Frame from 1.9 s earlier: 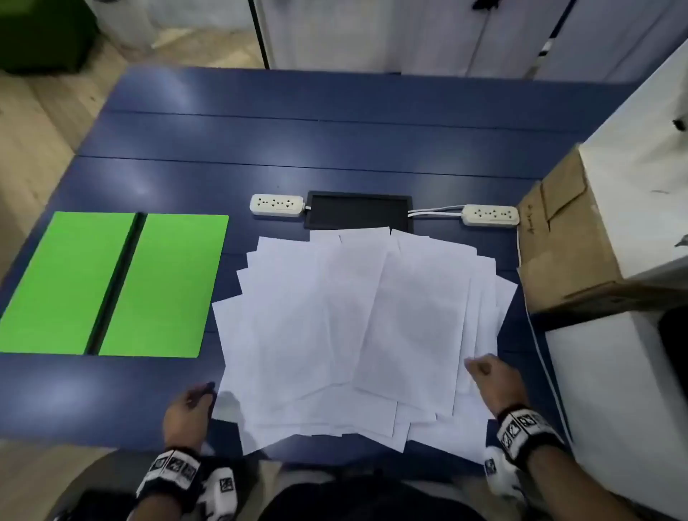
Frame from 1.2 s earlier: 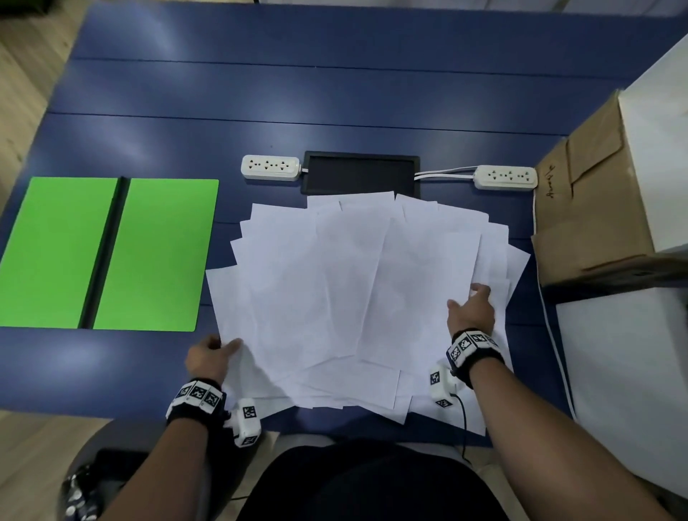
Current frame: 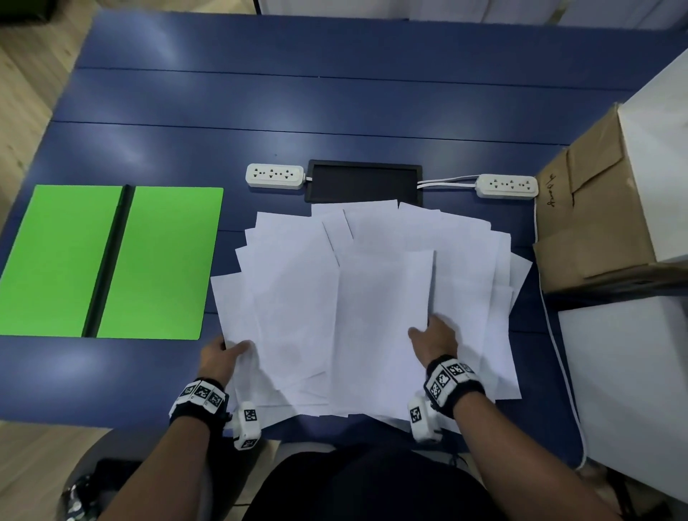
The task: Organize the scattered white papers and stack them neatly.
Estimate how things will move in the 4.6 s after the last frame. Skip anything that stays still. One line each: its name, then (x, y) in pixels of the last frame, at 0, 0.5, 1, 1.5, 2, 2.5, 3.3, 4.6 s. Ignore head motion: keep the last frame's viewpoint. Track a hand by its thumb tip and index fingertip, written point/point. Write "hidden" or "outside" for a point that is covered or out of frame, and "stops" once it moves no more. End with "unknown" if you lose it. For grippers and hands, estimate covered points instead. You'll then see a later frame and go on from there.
left hand: (247, 345)/(242, 343) (247, 343)/(242, 345) (247, 344)/(241, 344) (284, 335)/(234, 334) (277, 345)/(237, 341) (279, 346)/(238, 342) (243, 335)/(243, 334) (242, 337)/(244, 340)
right hand: (414, 330)/(418, 329) (435, 322)/(444, 319) (467, 308)/(471, 307) (431, 325)/(431, 313) (483, 288)/(479, 266) (368, 304)/(373, 294) (448, 292)/(460, 285) (399, 272)/(401, 260)

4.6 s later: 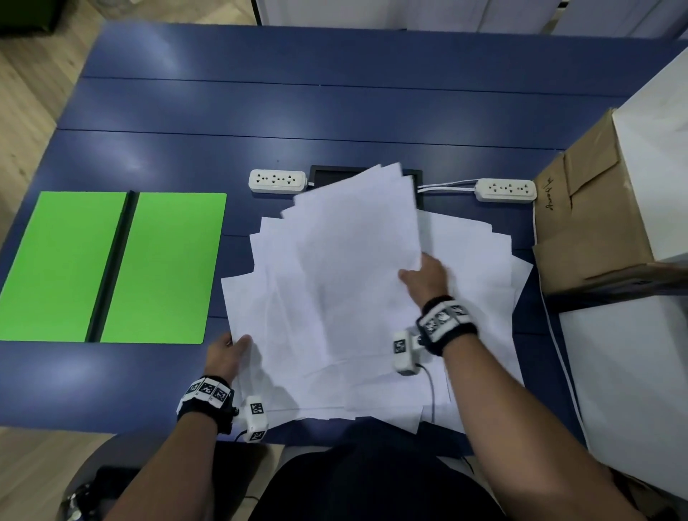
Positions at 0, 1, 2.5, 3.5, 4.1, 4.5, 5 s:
stack of white papers: (368, 307) (372, 319) (374, 307) (370, 316) (375, 321) (368, 318) (368, 317)
left hand: (246, 340)/(247, 343) (246, 340)/(248, 342) (251, 358)/(250, 341) (256, 344)/(251, 337) stops
right hand: (401, 274)/(403, 262) (425, 326)/(435, 317) (433, 286)/(438, 273) (357, 317)/(352, 305) (506, 353)/(530, 349) (496, 320)/(507, 323) (468, 320)/(474, 317)

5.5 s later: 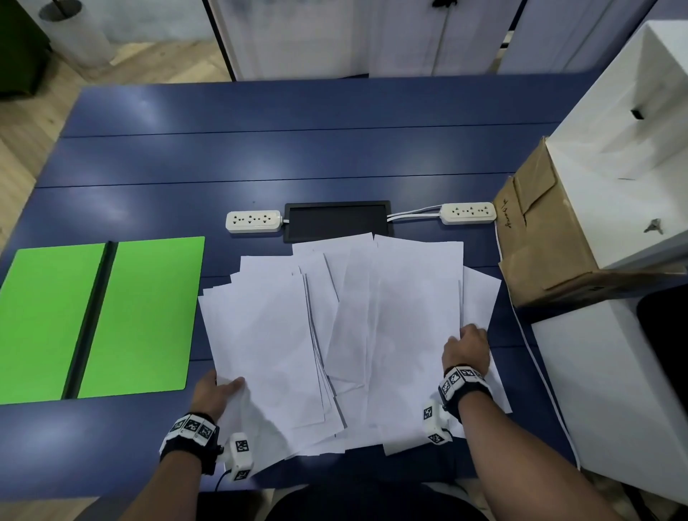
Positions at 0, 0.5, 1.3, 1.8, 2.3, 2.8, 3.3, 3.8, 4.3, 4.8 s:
right hand: (456, 342)/(459, 337) (430, 348)/(430, 346) (428, 349)/(430, 346) (441, 329)/(440, 325) (410, 319)/(420, 317) (438, 322)/(439, 316) (432, 349)/(441, 347) (451, 325)/(464, 318) (478, 336)/(485, 330) (481, 342)/(494, 343)

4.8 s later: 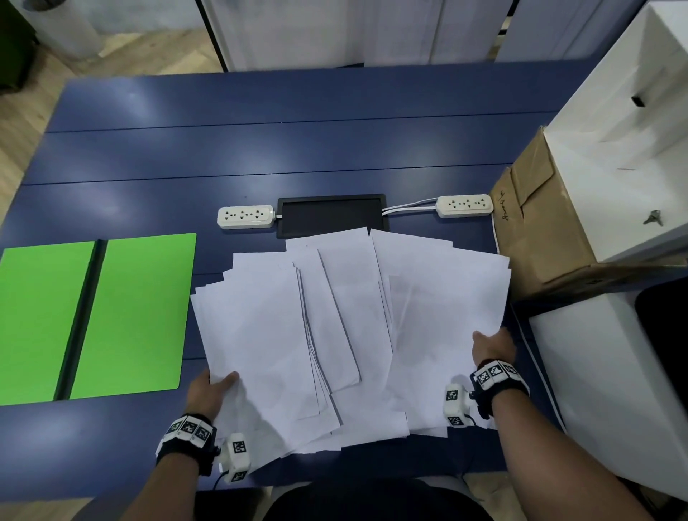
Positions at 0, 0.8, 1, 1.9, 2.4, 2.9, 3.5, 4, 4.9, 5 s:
stack of white papers: (346, 342) (342, 340) (347, 340) (348, 331) (322, 324) (312, 347) (312, 346) stops
left hand: (234, 377)/(228, 373) (233, 376)/(227, 372) (232, 377)/(227, 373) (234, 378)/(229, 372) (226, 356)/(227, 372) (235, 356)/(226, 358) (243, 368)/(233, 355) (239, 373)/(230, 358) stops
right hand: (478, 337)/(491, 338) (469, 330)/(478, 331) (480, 330)/(487, 333) (540, 279)/(540, 281) (377, 300)/(379, 286) (309, 349)/(315, 319) (339, 350)/(333, 353) (374, 344)/(387, 325) (389, 334)/(394, 334) (401, 338)/(407, 336)

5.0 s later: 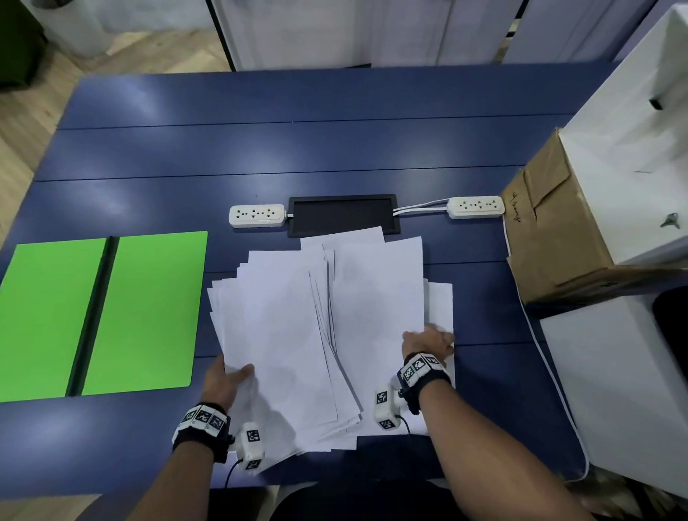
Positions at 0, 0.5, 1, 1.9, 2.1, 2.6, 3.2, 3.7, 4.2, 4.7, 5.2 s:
stack of white papers: (328, 342) (332, 341) (333, 342) (337, 332) (340, 324) (321, 339) (335, 332) (357, 309) (318, 345) (323, 344) (326, 349)
left hand: (249, 371)/(240, 359) (249, 369)/(239, 357) (249, 369)/(239, 358) (248, 368)/(240, 358) (249, 368)/(242, 358) (249, 368)/(240, 358) (253, 367)/(244, 360) (271, 366)/(262, 357) (281, 344)/(271, 355) (295, 347)/(284, 335) (287, 344)/(278, 349)
right hand: (413, 338)/(418, 336) (435, 342)/(440, 337) (424, 346)/(438, 345) (503, 260)/(504, 252) (488, 241)/(489, 228) (396, 318)/(415, 307) (417, 319)/(418, 310) (433, 292)/(433, 277) (361, 329)/(382, 318) (358, 334)/(369, 325) (359, 332)/(368, 334)

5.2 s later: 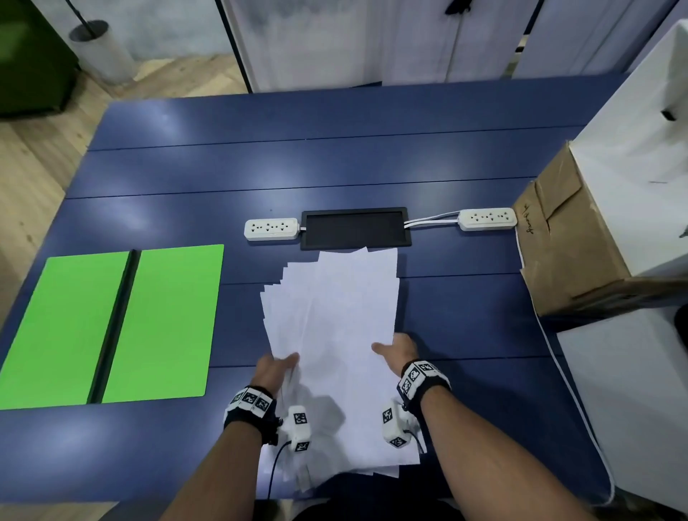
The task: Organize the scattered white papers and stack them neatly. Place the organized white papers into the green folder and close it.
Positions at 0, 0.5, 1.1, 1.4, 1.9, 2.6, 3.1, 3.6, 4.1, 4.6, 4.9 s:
stack of white papers: (338, 361) (340, 362) (343, 362) (349, 330) (367, 225) (365, 261) (360, 264) (355, 265) (353, 270) (349, 273) (348, 280)
left hand: (299, 355)/(290, 361) (318, 363)/(311, 367) (318, 366)/(310, 363) (320, 342)/(314, 338) (319, 283)/(311, 265) (328, 307)/(325, 289) (327, 308)/(324, 284) (327, 311)/(319, 282) (326, 317)/(320, 288) (328, 319)/(322, 287) (329, 322)/(325, 294)
right hand: (371, 344)/(379, 346) (373, 349)/(380, 347) (373, 354)/(388, 350) (380, 335)/(386, 329) (405, 268)/(411, 258) (409, 289)/(416, 265) (420, 260)/(417, 248) (429, 246)/(426, 242) (426, 248)/(422, 242) (428, 254)/(427, 241) (436, 236)/(438, 274)

